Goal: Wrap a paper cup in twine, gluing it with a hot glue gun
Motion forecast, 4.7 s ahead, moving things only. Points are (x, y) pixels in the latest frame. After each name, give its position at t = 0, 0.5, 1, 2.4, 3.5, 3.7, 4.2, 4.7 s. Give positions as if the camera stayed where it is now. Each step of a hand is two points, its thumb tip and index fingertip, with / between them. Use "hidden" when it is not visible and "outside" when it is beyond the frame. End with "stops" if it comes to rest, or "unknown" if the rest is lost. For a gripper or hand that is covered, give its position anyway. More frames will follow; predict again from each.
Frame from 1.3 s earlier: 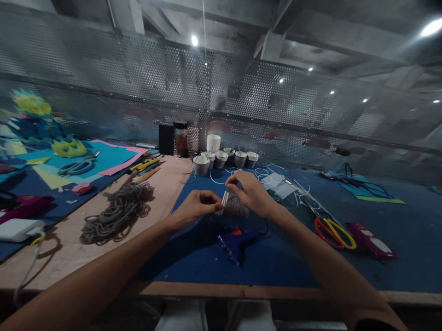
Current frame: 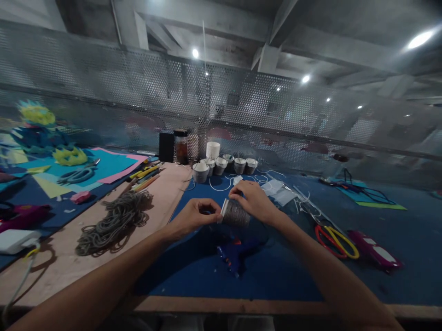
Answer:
twine-wrapped paper cup: (235, 213) (232, 202) (230, 206) (223, 194) (227, 194) stops
blue hot glue gun: (235, 253) (235, 253) (235, 253) (232, 250) (246, 208) stops
left hand: (223, 217)/(220, 217) (220, 208)/(218, 208) (218, 205)/(217, 206) (213, 198)/(213, 198) (220, 205)/(218, 207) stops
right hand: (231, 196)/(231, 198) (234, 206)/(233, 190) (235, 218)/(232, 198) (250, 249)/(228, 233) (240, 218)/(242, 216) (240, 217)/(242, 219) stops

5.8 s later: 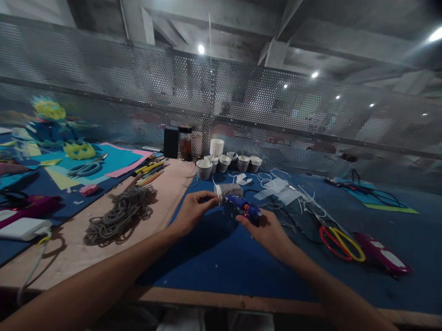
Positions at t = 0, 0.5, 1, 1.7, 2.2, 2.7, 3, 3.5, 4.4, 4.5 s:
twine-wrapped paper cup: (229, 192) (227, 192) (226, 192) (223, 189) (231, 195) (232, 200) (234, 201) (236, 208) (240, 210) (240, 208)
blue hot glue gun: (244, 207) (243, 208) (242, 209) (235, 242) (235, 249) stops
left hand: (222, 199)/(221, 199) (220, 197)/(220, 199) (219, 196)/(219, 198) (213, 191)/(214, 193) (219, 197)/(220, 199) (221, 200)/(221, 202) (223, 203)/(223, 205) (225, 208)/(225, 210) (226, 213)/(225, 214) (226, 212)/(225, 213)
right hand: (239, 217)/(244, 221) (238, 218)/(248, 225) (238, 220)/(247, 225) (250, 252)/(234, 233) (243, 198)/(237, 189) (238, 192)/(238, 192) (231, 190)/(230, 188) (231, 182)/(228, 180) (233, 185)/(232, 183) (234, 187)/(232, 184)

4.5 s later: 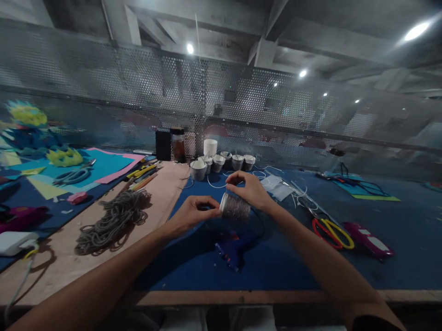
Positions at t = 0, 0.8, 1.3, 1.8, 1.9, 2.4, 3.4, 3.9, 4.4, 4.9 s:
twine-wrapped paper cup: (235, 207) (230, 196) (228, 201) (225, 192) (225, 192) (220, 188) stops
blue hot glue gun: (233, 247) (233, 247) (233, 247) (233, 247) (233, 247) (233, 247) (242, 194) (241, 196) stops
left hand: (221, 211)/(221, 212) (218, 203)/(218, 204) (216, 200)/(216, 202) (214, 196)/(215, 198) (215, 196)/(216, 198) (212, 194)/(213, 194) (216, 197)/(213, 197) stops
right hand: (228, 186)/(227, 183) (234, 198)/(233, 185) (235, 213)/(231, 191) (237, 202)/(238, 186) (239, 200)/(239, 189) (247, 201)/(239, 192) (236, 207)/(238, 208) (233, 205)/(238, 215) (233, 205)/(237, 212) (233, 206)/(240, 214)

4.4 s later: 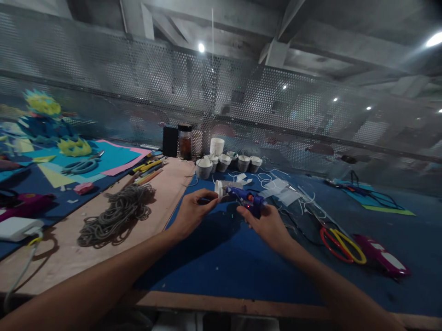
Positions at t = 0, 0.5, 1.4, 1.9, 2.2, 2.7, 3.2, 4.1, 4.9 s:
blue hot glue gun: (247, 199) (247, 200) (247, 200) (247, 201) (247, 200) (246, 203) (246, 203) (244, 206) (241, 207)
right hand: (239, 207)/(243, 214) (239, 209)/(245, 217) (240, 209)/(244, 216) (240, 209)/(244, 217) (240, 209)/(245, 218) (239, 211)/(244, 218) (239, 212)/(242, 217) (238, 214)/(244, 221) (236, 215)/(243, 223)

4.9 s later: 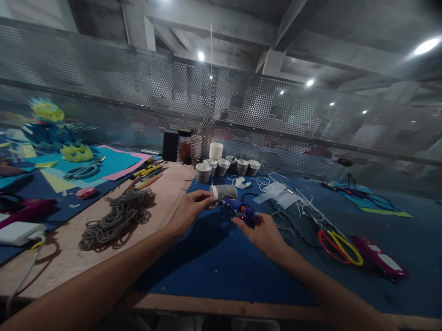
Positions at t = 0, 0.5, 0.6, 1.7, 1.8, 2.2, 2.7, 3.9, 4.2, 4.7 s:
twine-wrapped paper cup: (224, 193) (220, 192) (221, 192) (227, 194) (227, 194) (225, 193) (225, 194) (232, 202) (234, 206) (236, 211)
blue hot glue gun: (240, 210) (239, 238) (235, 247) (239, 215) (239, 215) (238, 218) (232, 252) stops
left hand: (217, 197)/(217, 198) (212, 193)/(212, 195) (212, 193)/(212, 195) (216, 197)/(217, 199) (216, 197)/(216, 199) (215, 196)/(215, 198) (215, 196)/(215, 198) (223, 205)/(221, 207) (225, 209)/(223, 210) (225, 213)/(224, 214)
right hand: (235, 218)/(242, 225) (244, 250)/(238, 233) (247, 257)/(235, 238) (238, 224)/(241, 226) (237, 224)/(241, 227) (239, 228)/(242, 229) (248, 260)/(231, 244) (234, 189)/(232, 189) (233, 186)/(232, 188) (234, 190)/(234, 191)

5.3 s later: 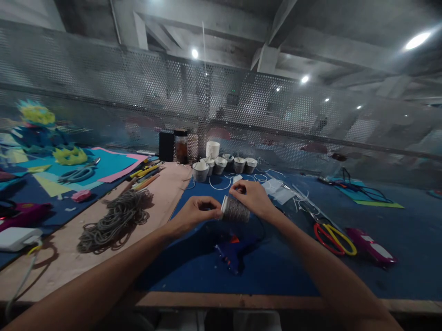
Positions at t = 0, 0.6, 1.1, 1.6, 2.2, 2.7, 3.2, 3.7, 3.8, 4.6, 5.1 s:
twine-wrapped paper cup: (235, 210) (235, 214) (236, 214) (235, 210) (233, 203) (229, 203) (222, 192) stops
blue hot glue gun: (233, 250) (233, 250) (233, 250) (233, 250) (233, 250) (233, 250) (230, 249) (247, 207) (246, 210) (242, 212) (242, 212)
left hand: (222, 213)/(221, 213) (223, 214)/(222, 216) (224, 215)/(222, 216) (222, 212)/(221, 212) (221, 207)/(221, 207) (217, 201)/(216, 202) (213, 197)/(212, 196) (215, 197)/(214, 197) (216, 198)/(216, 198) stops
right hand: (231, 191)/(231, 192) (228, 188)/(228, 189) (228, 188)/(229, 188) (233, 190)/(232, 191) (237, 201)/(235, 192) (235, 212)/(234, 191) (248, 254)/(229, 241) (243, 220)/(243, 219) (241, 221)/(243, 220) (238, 221)/(242, 222) (237, 222)/(240, 221)

